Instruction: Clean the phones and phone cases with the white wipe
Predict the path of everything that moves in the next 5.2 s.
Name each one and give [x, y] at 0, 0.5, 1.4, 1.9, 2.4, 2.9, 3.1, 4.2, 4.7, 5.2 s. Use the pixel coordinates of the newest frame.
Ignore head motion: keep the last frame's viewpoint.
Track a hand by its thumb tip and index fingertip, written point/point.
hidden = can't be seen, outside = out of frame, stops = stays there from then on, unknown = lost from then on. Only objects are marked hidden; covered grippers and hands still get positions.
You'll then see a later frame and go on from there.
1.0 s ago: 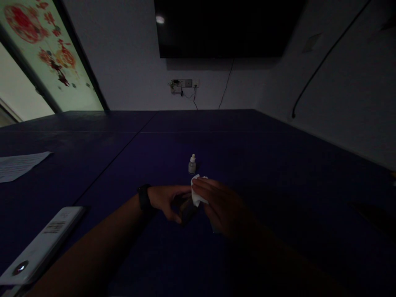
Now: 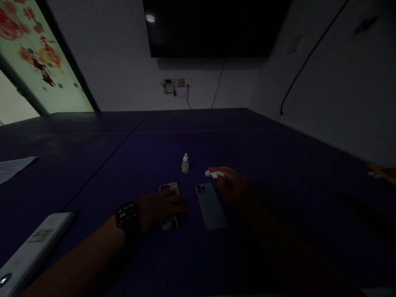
white wipe: [214, 174] [220, 169] [219, 171] [220, 171] [222, 170] [218, 174] [217, 175] [201, 166] [179, 170] [176, 173]
patterned phone case: [171, 206] [169, 202] [164, 193] stops
blue smartphone: [211, 206] [211, 206] [212, 194] [213, 196] [212, 187] [180, 196] [179, 198] [186, 209] hidden hidden
left hand: [166, 214]/[187, 211] [200, 193]/[188, 196] [225, 204]/[209, 183] [225, 208]/[202, 190] [217, 179]/[214, 188] [166, 174]/[193, 176] [166, 176]/[193, 178] [173, 184]/[201, 192] unknown
right hand: [217, 177]/[208, 173] [222, 167]/[216, 166] [219, 169]/[215, 171] [220, 169]/[217, 174] [222, 168]/[219, 172] [220, 170]/[214, 173] [219, 171]/[213, 174] [204, 169]/[194, 167] [184, 179]/[174, 177] [179, 182]/[173, 183]

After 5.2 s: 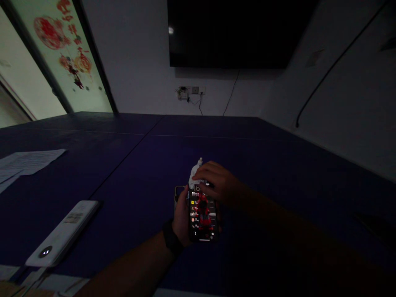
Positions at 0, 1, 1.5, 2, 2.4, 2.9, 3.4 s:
white wipe: [195, 175] [193, 186] [193, 181] [192, 198] [197, 185] [202, 193] [201, 197]
right hand: [197, 183]/[191, 183] [194, 189]/[190, 190] [193, 184]/[195, 185] [191, 201]/[193, 204] [197, 188]/[199, 193] [204, 196]/[204, 199] [202, 203]/[202, 209]

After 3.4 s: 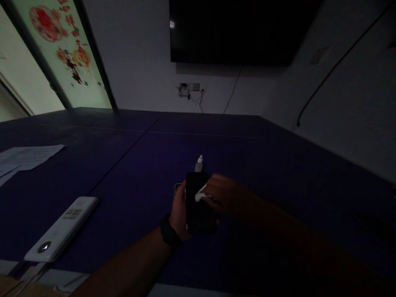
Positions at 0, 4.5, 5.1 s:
white wipe: [201, 195] [196, 174] [197, 183]
right hand: [203, 201]/[202, 206] [198, 185]/[193, 188] [198, 191]/[195, 196]

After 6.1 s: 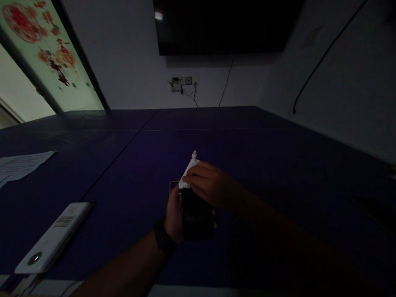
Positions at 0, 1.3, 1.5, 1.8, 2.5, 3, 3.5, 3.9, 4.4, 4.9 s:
white wipe: [187, 174] [195, 179] [190, 178] [187, 189] [189, 193] [185, 189] [192, 177] [192, 177] [196, 185] [191, 188]
left hand: [182, 183]/[208, 199] [181, 181]/[204, 189] [181, 179]/[203, 190] [180, 180]/[199, 188] [182, 182]/[201, 193] [182, 183]/[205, 195] [182, 183]/[209, 197] stops
right hand: [189, 185]/[187, 189] [197, 184]/[195, 187] [193, 185]/[191, 188] [192, 192]/[191, 196] [193, 193]/[191, 197] [191, 189]/[189, 195] [195, 181]/[196, 186] [195, 182]/[195, 187] [197, 187]/[199, 192] [195, 188]/[195, 193]

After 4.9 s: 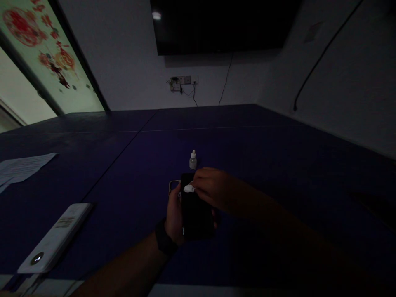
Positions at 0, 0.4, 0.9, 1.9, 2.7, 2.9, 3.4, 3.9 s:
white wipe: [189, 188] [189, 189] [191, 180] [193, 174] [187, 173] [185, 183] [187, 174] [195, 183]
blue smartphone: [197, 207] [195, 206] [195, 206] [195, 206] [190, 201] [191, 204] [193, 203] [189, 199]
left hand: [181, 183]/[208, 196] [180, 182]/[205, 195] [179, 182]/[206, 194] [179, 181]/[206, 190] [176, 177]/[199, 181] [177, 178]/[194, 176] [180, 179]/[201, 182] [177, 176]/[200, 180]
right hand: [194, 188]/[194, 193] [195, 187]/[194, 192] [196, 178]/[193, 181] [200, 175]/[194, 178] [191, 204]/[182, 181] [190, 219]/[181, 188] [189, 213]/[181, 180] [195, 226]/[186, 191]

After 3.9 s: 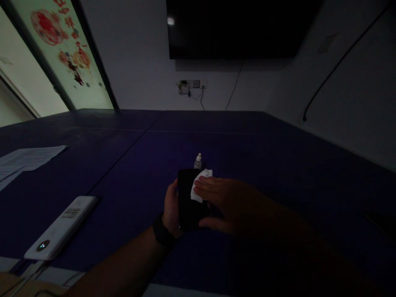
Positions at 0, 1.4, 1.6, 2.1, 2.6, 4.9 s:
white wipe: [200, 186] [195, 187] [199, 211] [200, 182] [191, 181] [185, 205]
left hand: [182, 177]/[204, 182] [183, 177]/[205, 181] [183, 177]/[206, 186] [182, 178]/[203, 182] [184, 179]/[203, 183] [183, 178]/[194, 184]
right hand: [197, 228]/[190, 193] [204, 250]/[188, 199] [211, 268]/[192, 217] [203, 228]/[191, 190] [195, 242]/[183, 191] [184, 238]/[188, 219]

